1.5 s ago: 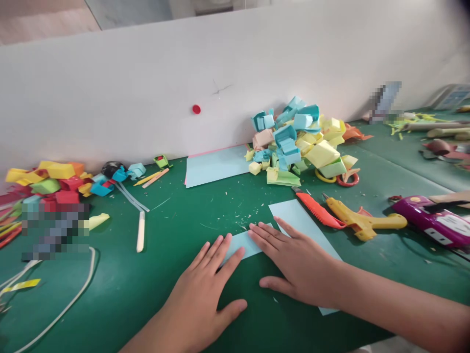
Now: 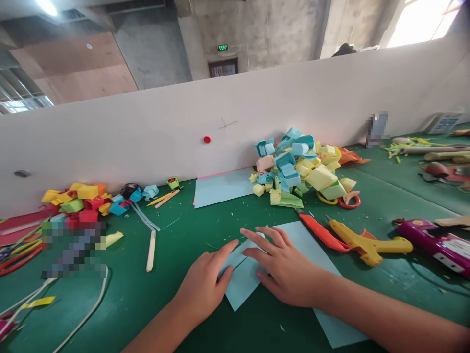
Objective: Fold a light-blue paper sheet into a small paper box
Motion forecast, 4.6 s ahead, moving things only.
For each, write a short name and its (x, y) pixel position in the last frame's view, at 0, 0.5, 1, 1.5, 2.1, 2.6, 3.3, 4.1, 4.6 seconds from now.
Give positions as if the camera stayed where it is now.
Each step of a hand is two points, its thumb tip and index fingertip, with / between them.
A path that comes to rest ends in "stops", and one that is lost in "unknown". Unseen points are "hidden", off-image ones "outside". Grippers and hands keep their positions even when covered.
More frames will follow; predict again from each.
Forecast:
light-blue creased origami paper: (243, 274) (242, 265) (248, 259) (251, 262) (250, 262) (247, 254) (247, 251) (249, 254) (249, 250)
left hand: (229, 265)/(238, 244) (228, 261)/(234, 250) (225, 292)/(236, 266) (240, 302)/(243, 272) (245, 303)/(247, 275) (239, 288)/(246, 267) (234, 271)/(241, 261) (235, 278)/(244, 274) (233, 260)/(234, 270)
right hand: (263, 272)/(245, 255) (271, 263)/(261, 267) (283, 258)/(264, 262) (291, 293)/(256, 265) (285, 308)/(256, 271) (274, 271)/(254, 258) (275, 261)/(259, 250) (289, 255)/(270, 259) (273, 251)/(277, 257)

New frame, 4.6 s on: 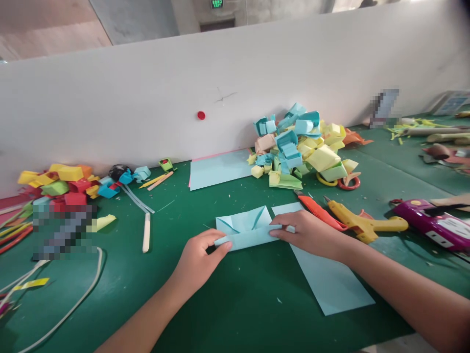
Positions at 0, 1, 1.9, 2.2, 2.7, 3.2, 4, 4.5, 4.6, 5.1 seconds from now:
light-blue creased origami paper: (247, 230) (244, 229) (238, 232) (238, 233) (237, 231) (238, 226) stops
left hand: (230, 240)/(231, 250) (239, 255)/(248, 242) (231, 261)/(240, 249) (227, 268)/(240, 256) (223, 257)/(234, 242) (218, 243)/(230, 238) (212, 258)/(234, 239) (212, 258)/(234, 241) (212, 258)/(234, 241) (235, 274)/(238, 242)
right hand: (270, 231)/(274, 237) (269, 223)/(256, 217) (269, 244)/(248, 241) (270, 245)/(248, 242) (269, 245)/(248, 239) (268, 241)/(247, 234) (270, 248)/(249, 237) (271, 249)/(251, 238) (271, 250)/(251, 238) (271, 259)/(247, 239)

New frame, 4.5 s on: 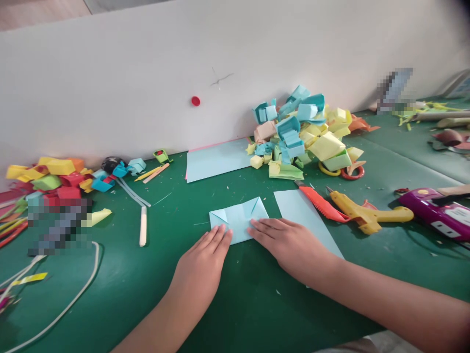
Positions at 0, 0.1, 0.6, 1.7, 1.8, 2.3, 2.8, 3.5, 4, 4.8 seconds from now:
light-blue creased origami paper: (239, 222) (240, 221) (239, 221) (239, 223) (238, 223) (237, 229) (240, 228) (243, 236) stops
left hand: (210, 252)/(232, 234) (209, 252)/(232, 234) (233, 267)/(236, 236) (226, 289)/(230, 243) (221, 281)/(228, 243) (225, 234)/(224, 219) (226, 232)/(226, 217) (232, 256)/(241, 237) (238, 272)/(245, 241) (221, 236)/(231, 212)
right hand: (270, 242)/(249, 231) (270, 242)/(249, 231) (269, 252)/(245, 232) (276, 257)/(260, 231) (273, 256)/(261, 231) (249, 224)/(246, 217) (250, 217)/(244, 211) (258, 247)/(248, 233) (271, 244)/(261, 231) (265, 225)/(259, 222)

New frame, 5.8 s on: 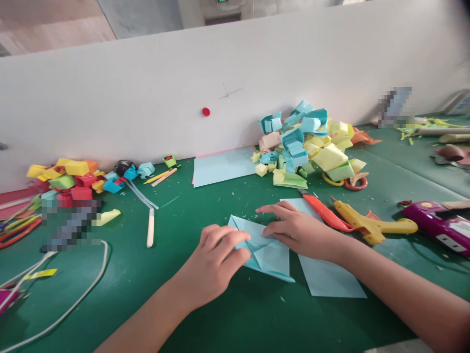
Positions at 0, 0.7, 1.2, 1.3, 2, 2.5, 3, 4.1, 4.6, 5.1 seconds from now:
light-blue creased origami paper: (258, 250) (256, 255) (255, 252) (254, 250) (242, 243) (236, 243) (239, 246) (239, 230) (245, 226) (242, 226)
left hand: (234, 254)/(243, 261) (234, 270)/(246, 267) (230, 268)/(239, 256) (227, 266)/(238, 252) (212, 249)/(226, 231) (204, 249)/(222, 227) (204, 251)/(221, 227) (234, 256)/(241, 248) (220, 237)/(229, 223) (217, 236)/(220, 244)
right hand: (275, 231)/(265, 240) (276, 249)/(267, 246) (277, 249)/(272, 253) (277, 247)/(269, 251) (278, 246)/(255, 248) (271, 257)/(237, 253) (273, 246)/(248, 250) (271, 259)/(248, 253) (275, 221)/(265, 218) (276, 234)/(255, 232)

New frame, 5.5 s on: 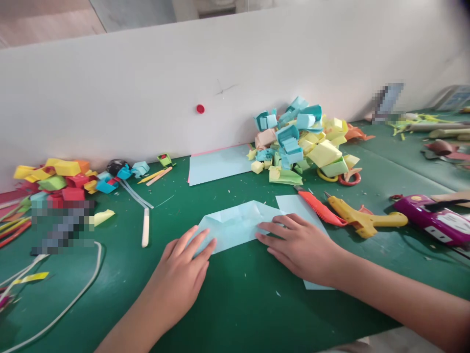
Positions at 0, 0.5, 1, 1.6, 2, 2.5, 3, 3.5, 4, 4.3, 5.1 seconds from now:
light-blue creased origami paper: (235, 225) (222, 231) (233, 221) (234, 221) (235, 222) (233, 234) (250, 261) (250, 277) (252, 280) (248, 276) (246, 268)
left hand: (202, 260)/(216, 243) (187, 278)/(195, 247) (197, 270)/(207, 242) (182, 254)/(190, 245) (204, 206)/(205, 210) (223, 224)/(220, 223) (222, 267)/(237, 260) (206, 306)/(239, 280) (200, 310)/(239, 290) (188, 319)/(213, 291) (196, 277)/(211, 262)
right hand: (273, 247)/(259, 238) (280, 246)/(274, 245) (265, 258)/(250, 233) (290, 233)/(277, 226) (265, 199)/(259, 194) (259, 209)/(252, 208) (284, 243)/(268, 247) (299, 244)/(275, 257) (297, 248)/(265, 255) (323, 239)/(275, 234) (301, 223)/(283, 222)

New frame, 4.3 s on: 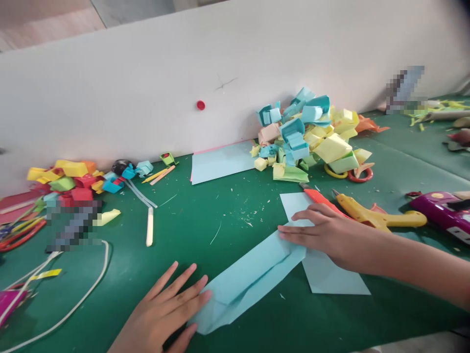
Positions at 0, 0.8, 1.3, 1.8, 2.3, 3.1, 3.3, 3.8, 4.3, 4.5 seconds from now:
light-blue creased origami paper: (250, 277) (248, 270) (282, 270) (282, 234) (286, 235) (296, 250) (299, 248) (300, 248) (299, 249) (295, 242)
left hand: (190, 320)/(215, 293) (197, 279)/(213, 264) (225, 215)/(241, 215) (249, 191)/(246, 188) (260, 192)/(258, 186) (270, 202)/(270, 196) (272, 202)/(271, 198) (269, 208)/(268, 201) (266, 209)/(267, 194) (264, 202)/(268, 190)
right hand: (330, 239)/(278, 235) (306, 224)/(286, 222) (264, 227)/(255, 227) (279, 191)/(280, 196) (277, 201)/(269, 201) (279, 201)/(269, 202) (278, 201)/(269, 203) (279, 203)/(274, 206) (280, 207)/(273, 207) (281, 203)/(278, 204)

